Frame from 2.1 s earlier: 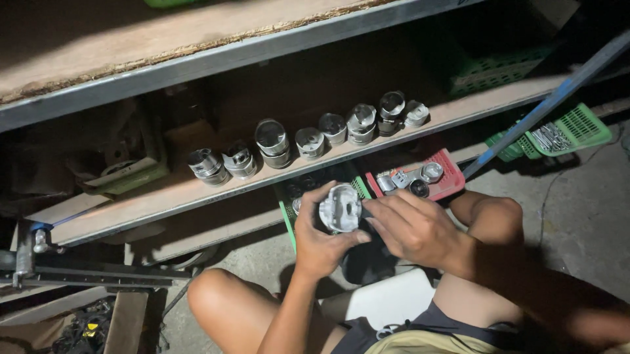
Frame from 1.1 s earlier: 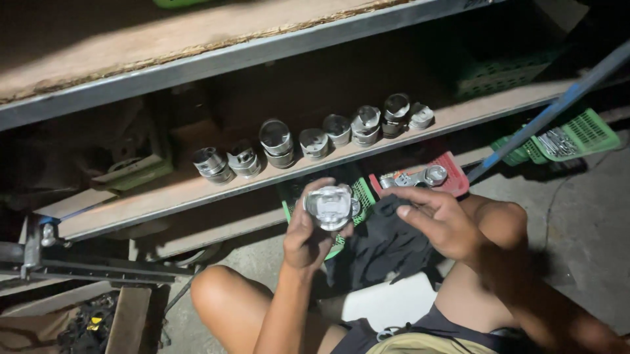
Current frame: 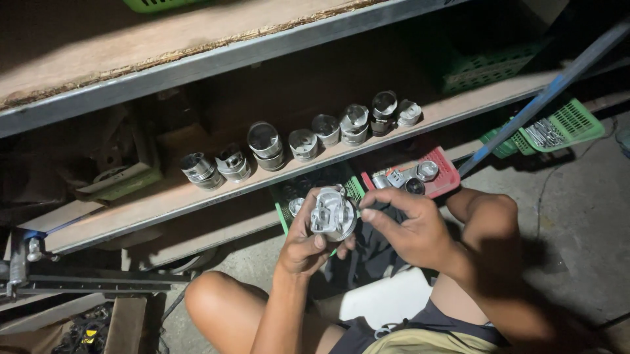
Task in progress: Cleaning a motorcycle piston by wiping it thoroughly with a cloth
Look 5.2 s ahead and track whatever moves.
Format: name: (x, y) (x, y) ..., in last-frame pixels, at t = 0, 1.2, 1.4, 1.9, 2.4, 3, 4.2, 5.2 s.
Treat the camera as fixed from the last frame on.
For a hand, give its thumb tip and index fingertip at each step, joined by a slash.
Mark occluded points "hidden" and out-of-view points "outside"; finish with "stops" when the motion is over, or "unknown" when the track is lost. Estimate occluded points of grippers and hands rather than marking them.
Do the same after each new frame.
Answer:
silver piston: (333, 214) (338, 211) (336, 211) (332, 214) (330, 213) (333, 213) (344, 224) (335, 218)
dark cloth rag: (372, 251) (366, 260) (361, 262) (360, 260) (360, 260) (356, 263) (373, 260) (379, 248)
left hand: (322, 240)/(333, 188) (334, 240)/(342, 187) (332, 239)/(339, 186) (341, 250)/(339, 188) (352, 253)/(338, 189) (346, 253)/(341, 191) (358, 267)/(347, 198) (351, 256)/(337, 193)
right hand: (366, 214)/(361, 206) (361, 226)/(358, 217) (360, 225)/(353, 217) (361, 227)/(354, 221) (356, 234)/(355, 217) (358, 226)/(354, 219) (371, 226)/(367, 222) (392, 212)/(379, 206)

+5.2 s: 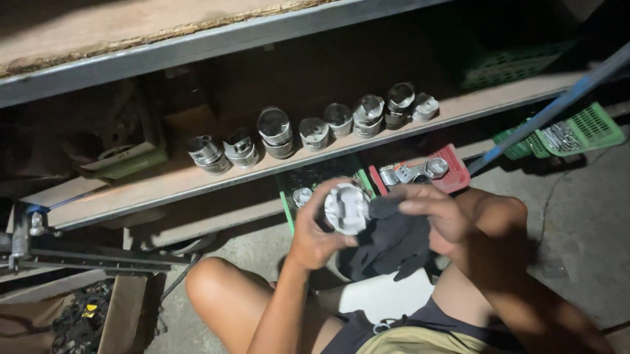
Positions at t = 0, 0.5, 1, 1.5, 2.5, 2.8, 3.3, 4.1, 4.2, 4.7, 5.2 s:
silver piston: (346, 208) (329, 202) (333, 195) (340, 194) (304, 197) (287, 187) (313, 190) (347, 197) (347, 195) (356, 204) (356, 221)
dark cloth rag: (388, 242) (386, 233) (385, 209) (365, 225) (377, 227) (370, 218) (378, 233) (373, 226) (374, 225) (382, 226) (378, 217)
left hand: (362, 248)/(350, 183) (304, 204)/(334, 174) (308, 199)/(333, 172) (324, 193)/(337, 170) (275, 194)/(313, 173) (257, 188)/(291, 165) (286, 188)/(312, 167) (358, 226)/(342, 176) (357, 224)/(341, 175) (371, 238)/(352, 184) (364, 255)/(357, 189)
right hand: (403, 206)/(390, 199) (400, 190)/(391, 195) (402, 179)/(389, 159) (373, 186)/(371, 190) (387, 201)/(388, 195) (397, 200)/(391, 189) (382, 221)/(366, 221) (371, 218)/(355, 210) (371, 214)/(362, 216) (378, 215)/(364, 206) (368, 225)/(371, 211)

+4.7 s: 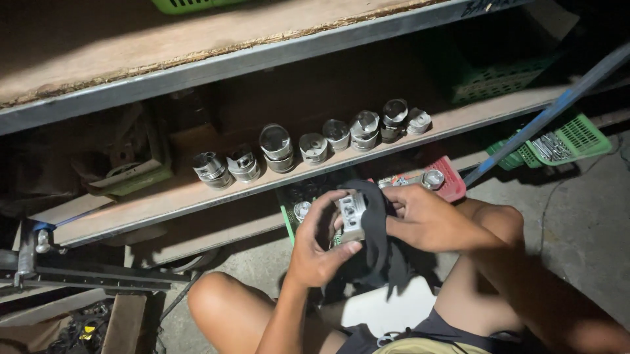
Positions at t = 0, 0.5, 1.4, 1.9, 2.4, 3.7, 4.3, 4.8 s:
silver piston: (350, 216) (351, 232) (366, 227) (372, 233) (375, 230) (364, 216) (371, 224) (345, 215)
dark cloth rag: (376, 236) (371, 227) (383, 235) (385, 234) (391, 255) (374, 230) (382, 240) (361, 234)
left hand: (366, 248)/(346, 197) (360, 264)/(351, 202) (372, 241)/(361, 211) (356, 220)/(376, 220) (387, 232)/(369, 210) (367, 221)/(360, 214) (381, 225)/(360, 216) (339, 197)/(356, 197)
right hand: (372, 226)/(358, 218) (361, 235)/(365, 222) (380, 235)/(377, 216) (376, 271)/(384, 222) (377, 216)/(382, 229) (376, 215)/(383, 221) (382, 194)/(380, 217) (353, 227)/(367, 214)

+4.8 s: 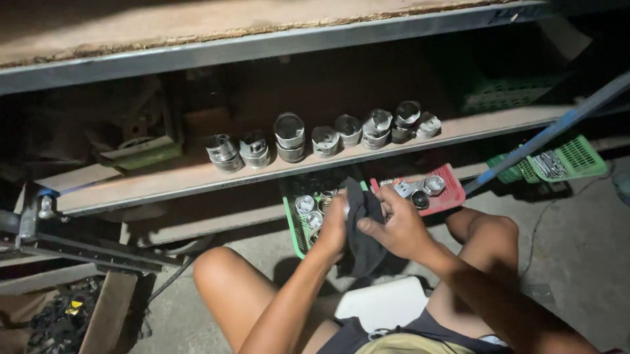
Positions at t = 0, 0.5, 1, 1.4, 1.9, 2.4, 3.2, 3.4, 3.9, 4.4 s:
silver piston: (348, 208) (341, 218) (344, 213) (346, 208) (350, 201) (345, 201) (333, 210) (330, 213) (332, 210) (327, 201)
dark cloth rag: (363, 228) (363, 237) (351, 239) (363, 236) (382, 226) (353, 247) (341, 256) (347, 261) (354, 271) (358, 242)
left hand: (344, 190)/(359, 192) (334, 199)/(351, 201) (344, 202)/(352, 203) (336, 196)/(356, 196) (366, 216)/(345, 176) (333, 213)/(339, 177) (318, 196)/(341, 193) (306, 196)/(342, 194) (312, 192)/(347, 197) (305, 190)/(322, 174)
right hand: (357, 220)/(371, 208) (360, 207)/(357, 210) (346, 223)/(361, 217) (362, 191)/(364, 197) (421, 194)/(406, 179) (374, 222)/(366, 221) (352, 237)/(351, 235) (354, 244)/(349, 243) (363, 243)/(353, 233) (365, 229)/(355, 226)

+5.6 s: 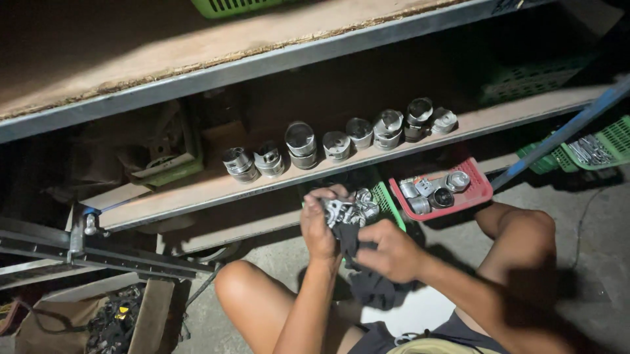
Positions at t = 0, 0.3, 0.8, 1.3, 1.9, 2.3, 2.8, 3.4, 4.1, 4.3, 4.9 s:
silver piston: (340, 212) (339, 212) (323, 200) (375, 215) (350, 220) (382, 233) hidden hidden hidden hidden hidden
dark cloth rag: (366, 270) (353, 259) (386, 269) (401, 257) (480, 222) (430, 233) (410, 239) (401, 233) (415, 225) (414, 228) (441, 190)
silver piston with round skirt: (300, 139) (300, 139) (300, 139) (300, 139) (300, 139) (300, 139) (300, 139) (300, 139) (346, 144) (378, 156) (418, 188)
left hand: (306, 197)/(335, 199) (315, 194)/(342, 198) (299, 191)/(315, 181) (383, 225)/(377, 199) (359, 234)/(352, 220) (376, 240)/(378, 236) (372, 237)/(370, 235) (327, 150)/(288, 137) (356, 165)/(336, 127) (365, 183)/(369, 128) (442, 217)/(398, 163)
right hand: (356, 260)/(371, 263) (355, 255)/(368, 261) (385, 255)/(372, 245) (396, 233)/(399, 235) (517, 183)/(518, 169) (414, 198)/(424, 195) (412, 215)/(407, 207) (426, 195)/(414, 188) (432, 207)/(426, 223) (428, 227)/(412, 219) (428, 226)/(415, 202)

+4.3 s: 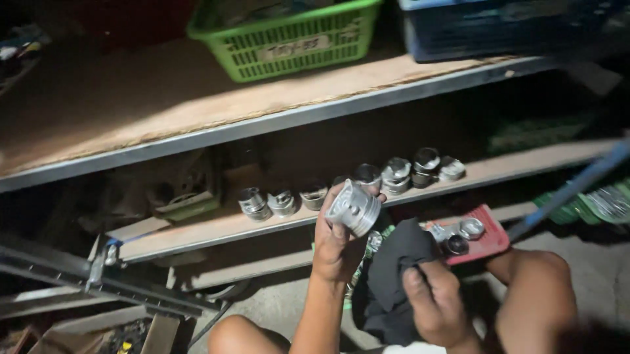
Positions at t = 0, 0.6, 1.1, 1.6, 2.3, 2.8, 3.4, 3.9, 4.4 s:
dark cloth rag: (398, 277) (416, 241) (409, 253) (407, 239) (386, 271) (402, 266) (407, 317) (434, 305) (394, 252)
silver piston with round skirt: (353, 208) (382, 238) (371, 232) (373, 244) (360, 233) (361, 237) (379, 262) (371, 242) (365, 240)
left hand: (341, 232)/(351, 183) (404, 266)/(372, 215) (374, 258)/(368, 206) (351, 253)/(378, 216) (337, 243)/(360, 201) (361, 256)/(348, 207) (393, 287)/(358, 228) (364, 252)/(364, 210) (348, 242)/(378, 219)
right hand: (410, 277)/(396, 269) (403, 275)/(393, 252) (405, 277)/(400, 244) (404, 263)/(396, 239) (374, 289)/(372, 272) (400, 276)/(398, 264) (420, 299)/(393, 289) (444, 298)/(418, 274) (385, 276)/(384, 257)

